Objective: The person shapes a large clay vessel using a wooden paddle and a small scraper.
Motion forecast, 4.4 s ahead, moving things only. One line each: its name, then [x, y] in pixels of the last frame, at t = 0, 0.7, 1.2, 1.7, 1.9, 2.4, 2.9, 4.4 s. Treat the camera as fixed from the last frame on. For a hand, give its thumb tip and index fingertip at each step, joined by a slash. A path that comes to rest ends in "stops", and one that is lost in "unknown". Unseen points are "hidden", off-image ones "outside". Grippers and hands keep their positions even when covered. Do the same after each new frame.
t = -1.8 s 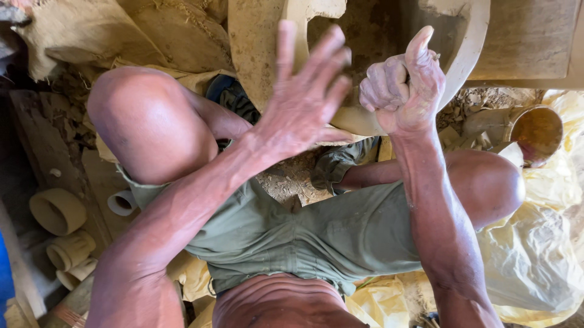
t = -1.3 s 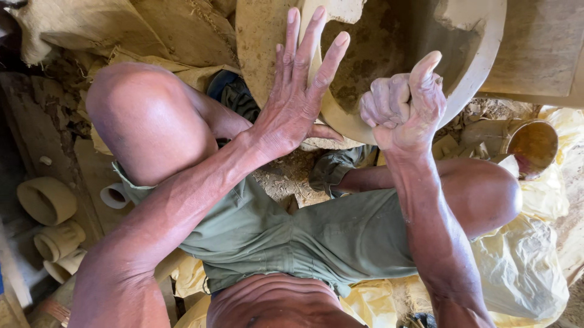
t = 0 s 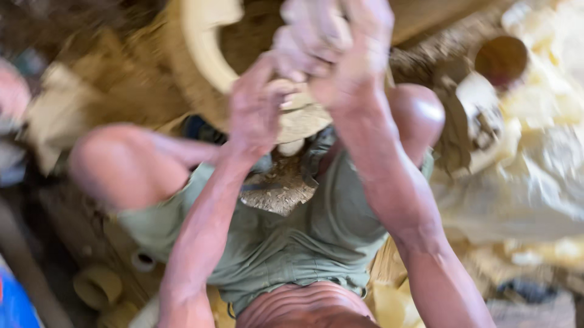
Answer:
large clay vessel with inner lugs: [278, 27] [278, 27] [293, 27] [299, 41] [299, 43] [297, 35] [301, 36] [307, 39]
small thin scraper blade: hidden hidden hidden [315, 67] [297, 76] hidden hidden hidden
round clay-covered turntable: [274, 55] [274, 55] [274, 55] [287, 60] [289, 63] [289, 58] [290, 62] [294, 62]
trimmed piece of clay: [290, 91] [537, 183] hidden hidden hidden hidden hidden hidden
left hand: [288, 75]/[294, 73] [452, 162]/[433, 67] [247, 79]/[193, 64] [254, 81]/[208, 52] [251, 78]/[208, 46] [252, 84]/[208, 69] [237, 68]/[203, 54] [230, 61]/[198, 43]
right hand: outside/[345, 50] outside outside/[453, 10] outside/[355, 57] outside/[334, 65] outside/[306, 66] [279, 9]/[295, 72] [261, 16]/[280, 73]

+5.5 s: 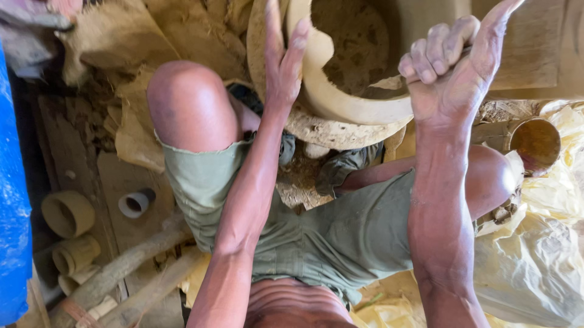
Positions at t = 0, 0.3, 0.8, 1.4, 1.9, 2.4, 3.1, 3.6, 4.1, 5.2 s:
large clay vessel with inner lugs: [376, 41] [387, 40] [387, 40] [387, 40] [387, 40] [387, 40] [387, 40] [387, 40] [387, 40] [406, 6]
small thin scraper blade: [394, 82] [408, 86] [458, 94] [522, 104] [519, 104] [507, 103] [527, 105] [535, 100] [543, 94] [567, 99]
round clay-covered turntable: [339, 56] [356, 58] [356, 58] [356, 58] [356, 58] [356, 58] [356, 58] [356, 58] [356, 58] [382, 46]
small clay scrap: [383, 84] [393, 95] [345, 163] [320, 175] [318, 174] [328, 174] [270, 90] [322, 122] [372, 152] hidden
left hand: [308, 27]/outside [405, 126]/[392, 65] [352, 167]/[353, 160] [331, 172]/[324, 176] [320, 165]/[321, 170] [341, 177]/[336, 172] [221, 51]/[271, 72] outside/[525, 318] [396, 138]/[397, 123] outside
right hand: [507, 25]/[455, 68] [528, 41]/[458, 85] outside outside/[578, 138] outside/[573, 133] outside/[555, 135] outside/[573, 140] outside/[555, 115] outside/[583, 106] outside

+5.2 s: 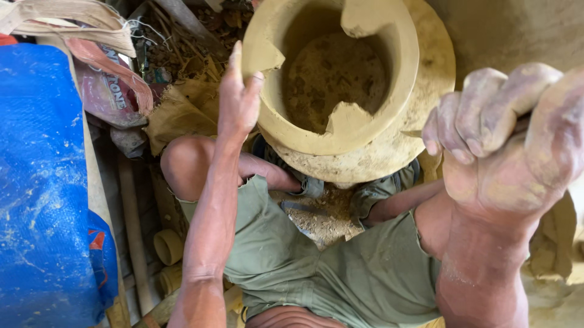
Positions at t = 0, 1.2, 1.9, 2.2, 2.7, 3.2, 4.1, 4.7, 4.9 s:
large clay vessel with inner lugs: [330, 66] [305, 80] [307, 81] [308, 83] [308, 88] [293, 96] [308, 89] [322, 98] [322, 98]
small thin scraper blade: [412, 134] [335, 114] [325, 118] [316, 118] [316, 121] hidden hidden [342, 172] [337, 162]
round clay-covered turntable: [354, 91] [318, 104] [312, 104] [312, 104] [312, 104] [297, 117] [295, 115] [326, 117] [326, 117]
left hand: [252, 70]/[235, 41] [313, 148]/[274, 93] [324, 171]/[302, 128] [326, 169]/[306, 123] [322, 162]/[296, 113] [322, 171]/[245, 120] [321, 171]/[240, 120] [360, 179]/[347, 166] [355, 192]/[356, 178]
right hand: [579, 107]/[489, 156] [426, 69]/[386, 129] [397, 68]/[375, 131] [383, 70]/[364, 131] [367, 54]/[358, 115] [311, 74]/[335, 126] [323, 65]/[309, 104] [447, 73]/[385, 151] [475, 65]/[417, 149]

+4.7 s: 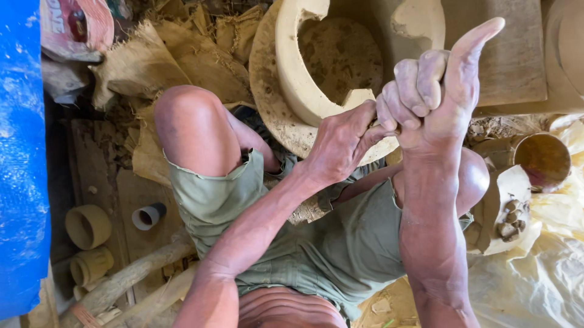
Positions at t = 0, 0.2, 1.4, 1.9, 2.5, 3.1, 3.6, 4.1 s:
large clay vessel with inner lugs: [360, 50] [360, 50] [365, 46] [369, 47] [364, 50] [378, 50] stops
small thin scraper blade: [376, 123] [373, 112] [356, 42] [313, 47] [327, 86] hidden hidden [432, 87]
round clay-covered turntable: [342, 75] [342, 75] [363, 74] [354, 73] [351, 76] [362, 77] stops
small clay shaving: hidden hidden hidden hidden hidden [367, 130] [351, 167] hidden
left hand: [391, 131]/[376, 120] [405, 135]/[392, 129] [295, 76]/[266, 43] [297, 66]/[270, 36] [289, 52]/[269, 20] [375, 122]/[375, 114] [360, 164]/[363, 169] [451, 195]/[476, 162]
right hand: [499, 43]/[434, 103] [519, 42]/[464, 102] outside/[413, 34] outside/[344, 40] [369, 16]/[362, 72] [478, 56]/[415, 121] outside/[583, 119] [583, 46]/[517, 83]

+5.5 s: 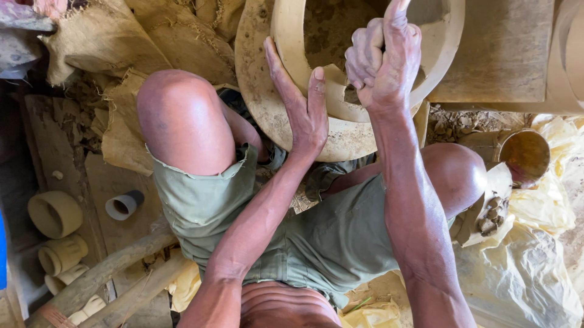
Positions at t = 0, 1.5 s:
large clay vessel with inner lugs: [367, 36] [384, 40]
small thin scraper blade: [350, 87] [402, 90]
left hand: [320, 69]/[268, 47] [313, 31]/outside
right hand: [412, 6]/[386, 69] [500, 39]/[445, 89]

